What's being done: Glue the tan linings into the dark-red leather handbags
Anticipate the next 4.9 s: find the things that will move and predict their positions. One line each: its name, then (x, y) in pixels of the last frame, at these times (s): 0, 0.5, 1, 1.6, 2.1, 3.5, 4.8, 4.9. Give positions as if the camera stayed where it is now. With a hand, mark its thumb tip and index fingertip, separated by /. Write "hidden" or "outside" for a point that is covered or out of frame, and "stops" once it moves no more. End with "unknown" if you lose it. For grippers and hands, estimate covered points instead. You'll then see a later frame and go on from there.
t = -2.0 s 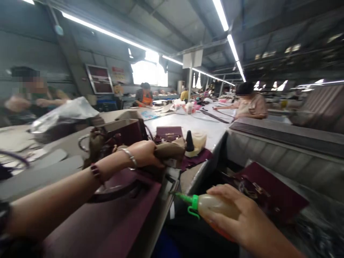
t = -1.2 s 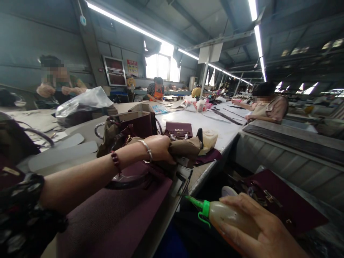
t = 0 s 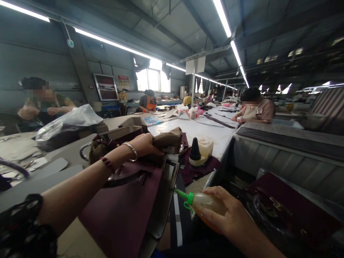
dark-red leather handbag with tan lining: (134, 207) (142, 189) (149, 193) (151, 193) (151, 198) (151, 199) (151, 190) (150, 194)
glue bottle with green nozzle: (206, 204) (206, 199) (206, 198) (206, 201) (206, 201) (204, 214) (205, 206) (205, 207)
right hand: (202, 207)/(201, 197) (202, 202)/(201, 193) (203, 201)/(202, 191) (204, 203)/(202, 195) (204, 202)/(202, 193) (203, 217)/(200, 209) (202, 211)/(201, 202) (201, 211)/(200, 201)

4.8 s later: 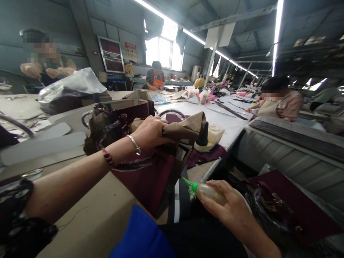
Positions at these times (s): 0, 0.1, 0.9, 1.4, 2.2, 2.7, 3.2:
dark-red leather handbag with tan lining: (153, 168) (152, 172) (160, 164) (156, 165) (150, 168) (140, 169) (136, 175)
glue bottle with green nozzle: (209, 193) (208, 194) (204, 195) (204, 194) (200, 206) (200, 200) (195, 212)
left hand: (174, 140)/(169, 134) (174, 143)/(168, 139) (169, 137)/(164, 137) (157, 152)/(156, 158) (151, 160)/(146, 172) (153, 179)/(157, 174) (129, 178)/(129, 189)
right hand: (204, 197)/(204, 188) (203, 196)/(203, 187) (200, 198)/(200, 188) (199, 197)/(201, 189) (197, 204)/(196, 198) (197, 207)/(195, 199) (195, 212)/(193, 202)

